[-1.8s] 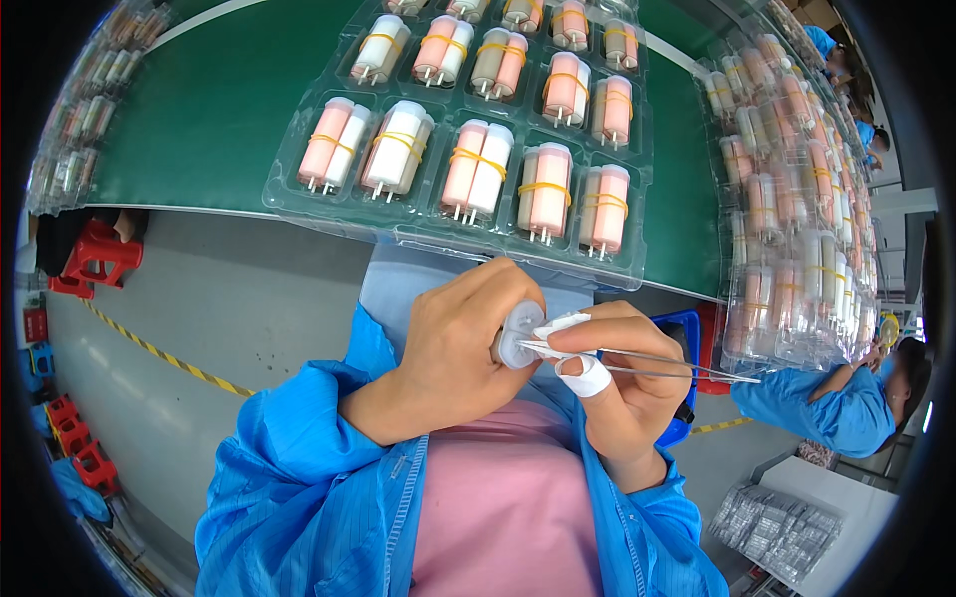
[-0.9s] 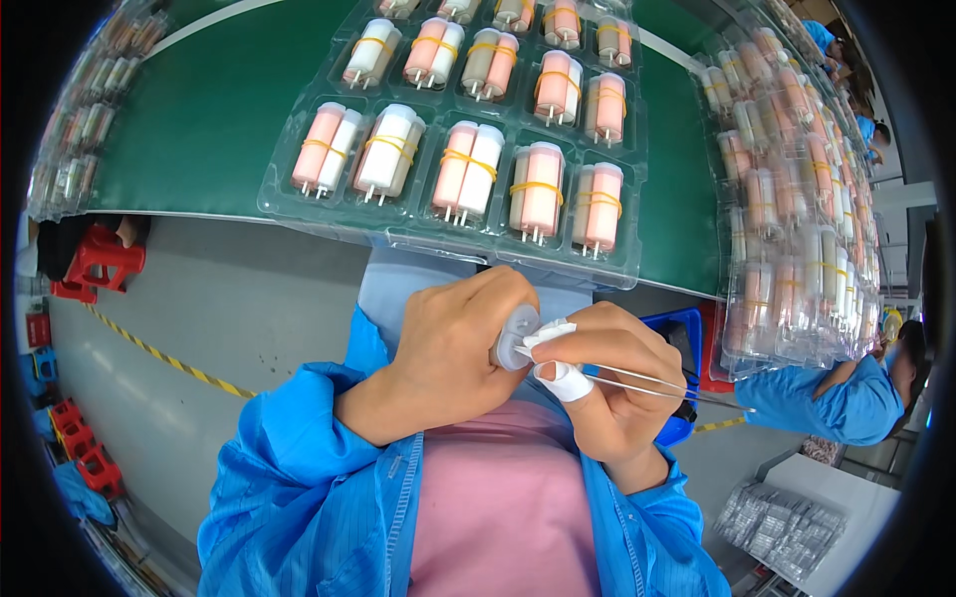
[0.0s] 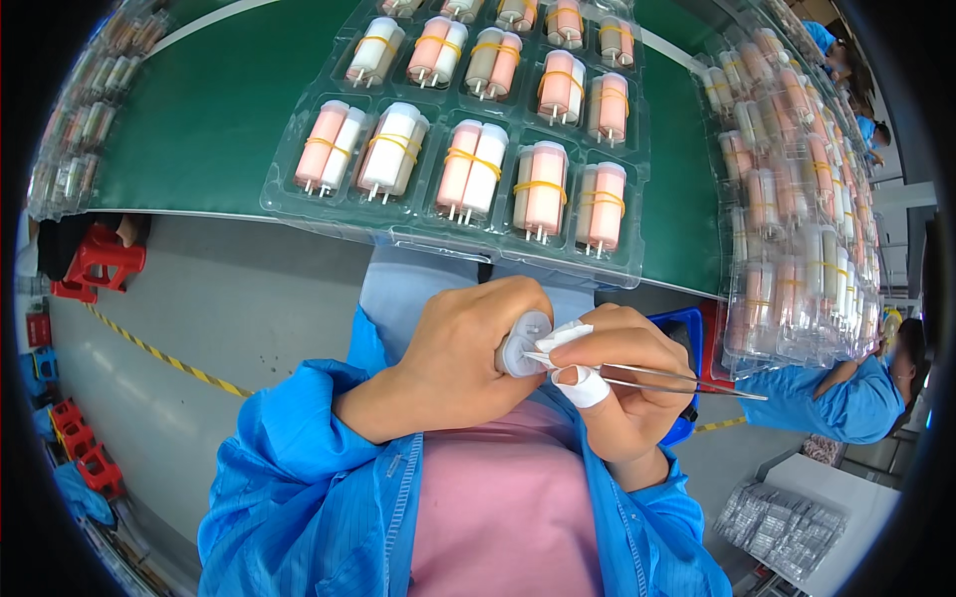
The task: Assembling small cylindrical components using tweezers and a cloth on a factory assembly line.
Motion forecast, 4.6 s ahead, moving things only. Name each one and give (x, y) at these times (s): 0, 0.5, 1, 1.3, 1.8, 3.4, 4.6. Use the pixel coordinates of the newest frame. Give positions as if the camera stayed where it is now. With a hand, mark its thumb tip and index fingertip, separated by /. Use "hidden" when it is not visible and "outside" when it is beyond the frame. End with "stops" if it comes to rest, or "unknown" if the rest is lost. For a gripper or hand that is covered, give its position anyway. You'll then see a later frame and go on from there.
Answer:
metal tweezers: (645, 378) (641, 392) (653, 364) (651, 363) (654, 367) (711, 480) (815, 269)
banded cylinder bundle with translucent cap: (523, 345) (525, 344) (529, 363) (528, 363) (530, 366) (567, 473) (648, 259)
left hand: (548, 364)/(541, 331) (551, 364)/(537, 332) (542, 381)/(543, 352) (542, 380)/(544, 350) (544, 382)/(548, 351) (569, 445)/(581, 417) (642, 298)/(633, 273)
right hand: (549, 373)/(558, 352) (547, 377)/(555, 353) (569, 369)/(578, 337) (565, 365)/(572, 338) (566, 366)/(572, 346) (604, 466)/(629, 447) (745, 225)/(763, 190)

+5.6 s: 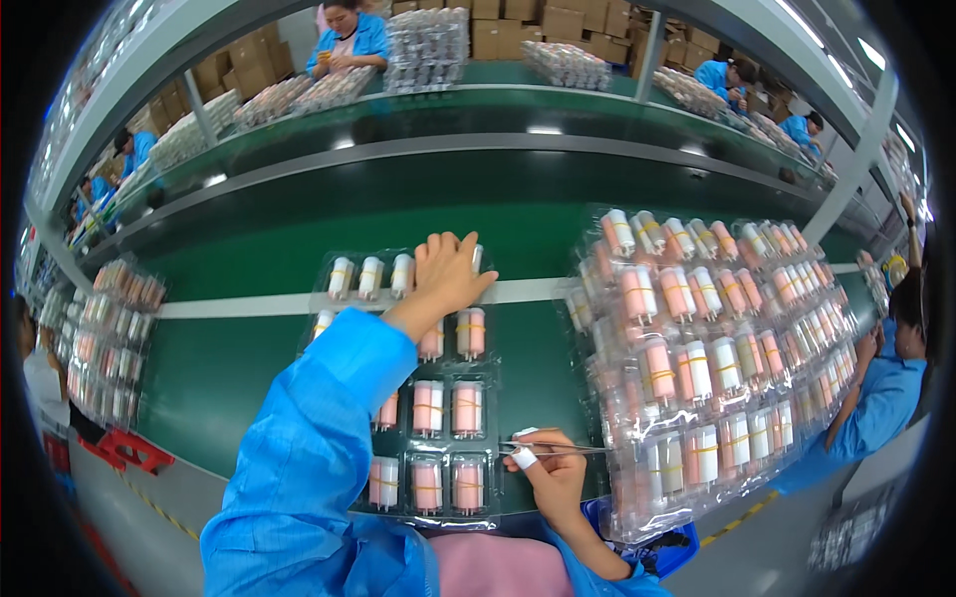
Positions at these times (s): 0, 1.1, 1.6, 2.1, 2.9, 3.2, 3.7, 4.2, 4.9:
metal tweezers: (556, 449) hidden hidden hidden (539, 485) hidden hidden hidden hidden
clear plastic tray of cylinder bundles: (707, 346) (686, 355) (700, 357) (569, 349) (394, 368) (393, 379) (387, 378) (387, 374) (374, 383)
banded cylinder bundle with translucent cap: (663, 466) (638, 448) (633, 439) (432, 465) (302, 453) (305, 465) (310, 469) (309, 457) (308, 454)
left hand: (487, 274)/(470, 238) (628, 260)/(610, 264) (612, 262)/(587, 229) (462, 228)/(445, 186) (315, 296)/(310, 277) (304, 311)/(306, 294) (297, 457)/(292, 416) (295, 439)/(293, 404) (273, 438)/(273, 404)
right hand: (514, 453)/(520, 439) (789, 428)/(784, 429) (798, 431)/(790, 428) (723, 478)/(748, 432) (507, 493)/(528, 461) (506, 505)/(524, 467) (520, 491)/(526, 477) (527, 484)/(527, 482) (558, 466)/(552, 455)

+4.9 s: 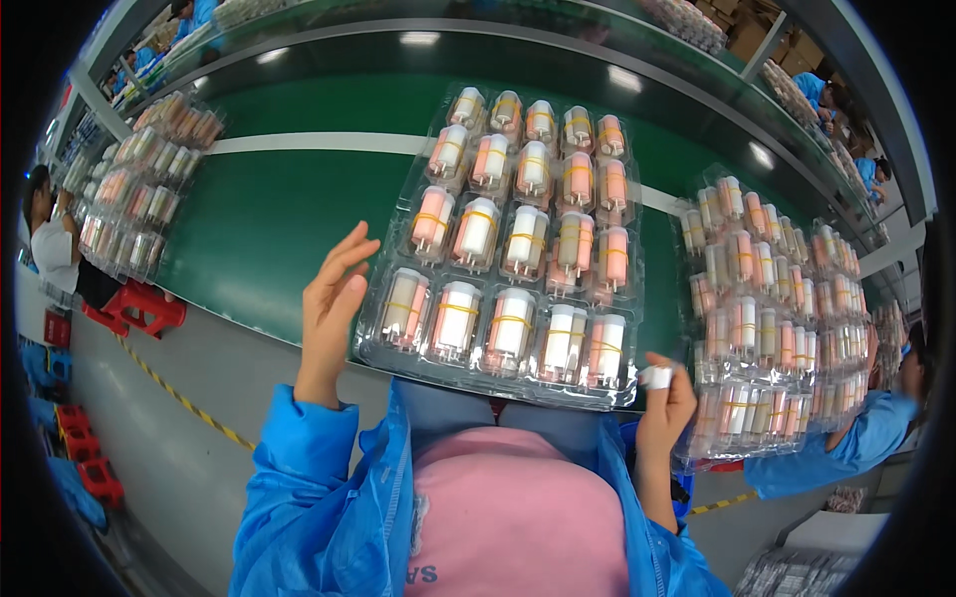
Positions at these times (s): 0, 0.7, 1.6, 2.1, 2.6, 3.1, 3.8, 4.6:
metal tweezers: hidden (681, 366) (639, 394) (621, 409) (620, 411) (623, 412) (610, 425) (641, 393)
banded cylinder bundle with translucent cap: (403, 304) (454, 345) (513, 405) (523, 409) (521, 407) (523, 409) (527, 408) (541, 371)
left hand: (366, 278)/(372, 238) (477, 376)/(468, 317) (548, 406)/(537, 386) (549, 402)/(541, 384) (544, 400)/(538, 383) (539, 399)/(534, 386) (528, 399)/(535, 381) (551, 406)/(554, 357)
right hand: (654, 371)/(647, 360) (655, 359)/(657, 348) (606, 409)/(618, 366) (559, 416)/(566, 385) (558, 412)/(562, 383) (559, 409)/(563, 388) (550, 415)/(557, 395) (585, 403)/(606, 365)

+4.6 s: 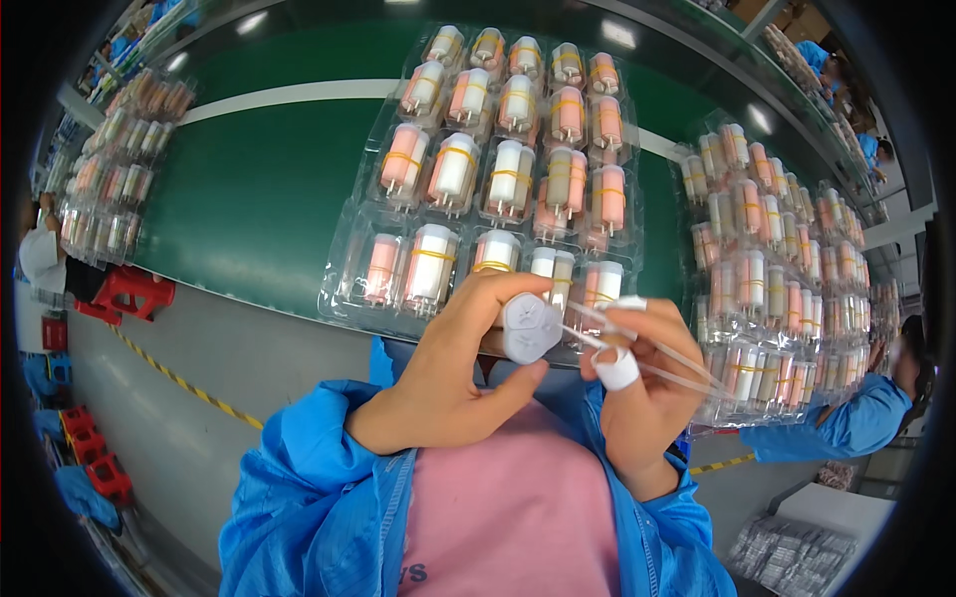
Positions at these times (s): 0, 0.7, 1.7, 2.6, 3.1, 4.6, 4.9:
metal tweezers: (645, 354) (632, 391) (637, 394) (638, 405) (635, 408) (640, 497) (621, 525)
banded cylinder bundle with translucent cap: (529, 327) (522, 346) (526, 354) (525, 358) (525, 359) (514, 446) (517, 449)
left hand: (542, 368)/(543, 311) (528, 365)/(552, 312) (524, 370)/(552, 316) (529, 375)/(554, 319) (529, 376)/(553, 326) (539, 468)/(556, 429) (549, 477)/(553, 420)
right hand: (580, 365)/(604, 320) (553, 391)/(574, 354) (559, 384)/(571, 359) (559, 396)/(572, 370) (555, 393)/(566, 373) (562, 483)/(577, 466) (536, 506)/(557, 495)

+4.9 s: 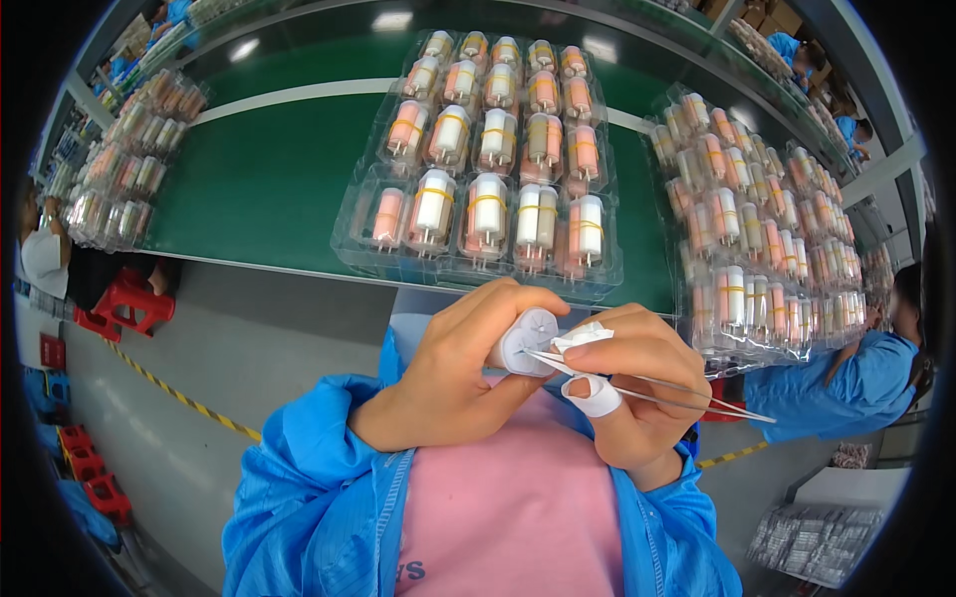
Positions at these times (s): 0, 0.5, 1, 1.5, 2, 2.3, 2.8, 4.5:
metal tweezers: (645, 387) (646, 372) (653, 355) (649, 342) stops
left hand: (562, 377)/(558, 306) (529, 354)/(555, 293) (528, 351)/(555, 291) (535, 359)/(553, 309) (536, 352)/(550, 308) stops
right hand: (554, 383)/(573, 352) (548, 371)/(564, 337) (564, 356)/(577, 324) (564, 342)/(573, 311) (562, 334)/(571, 312) (565, 335)/(574, 313) (565, 334)/(573, 312) (559, 335)/(568, 304)

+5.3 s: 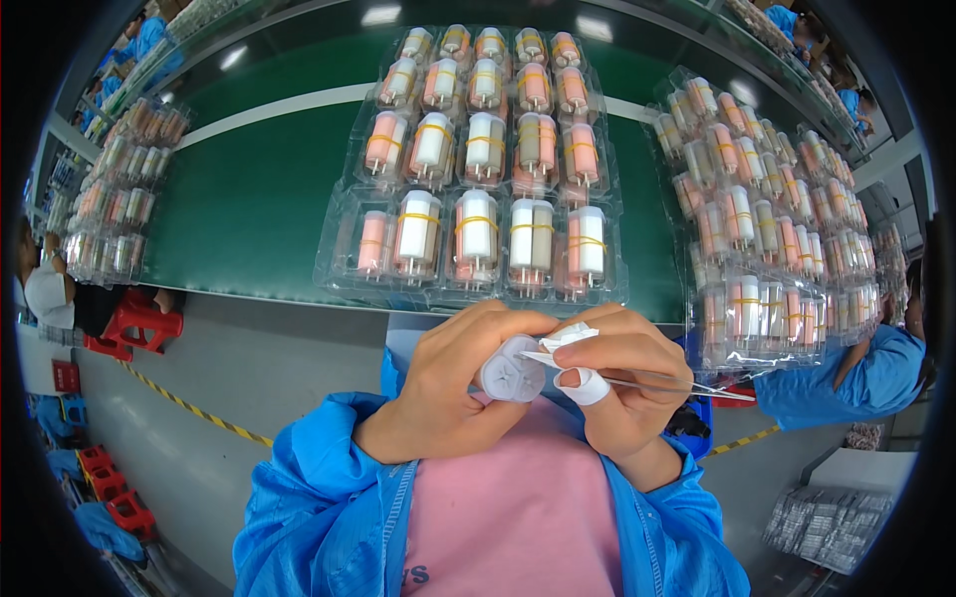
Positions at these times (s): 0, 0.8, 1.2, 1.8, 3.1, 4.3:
metal tweezers: (638, 378) (638, 377) (650, 380) (653, 363) (582, 416) (581, 414)
banded cylinder bundle with translucent cap: (511, 370) (513, 373) (512, 366) (508, 398) (505, 386) (505, 383)
left hand: (527, 381)/(549, 324) (531, 377)/(549, 323) (522, 378)/(545, 315) (518, 420)/(514, 363) (508, 387)/(522, 343) (510, 382)/(517, 343)
right hand: (546, 376)/(558, 354) (545, 378)/(558, 358) (560, 381)/(579, 347) (607, 367)/(617, 335) (515, 428)/(529, 393) (513, 416)/(527, 392)

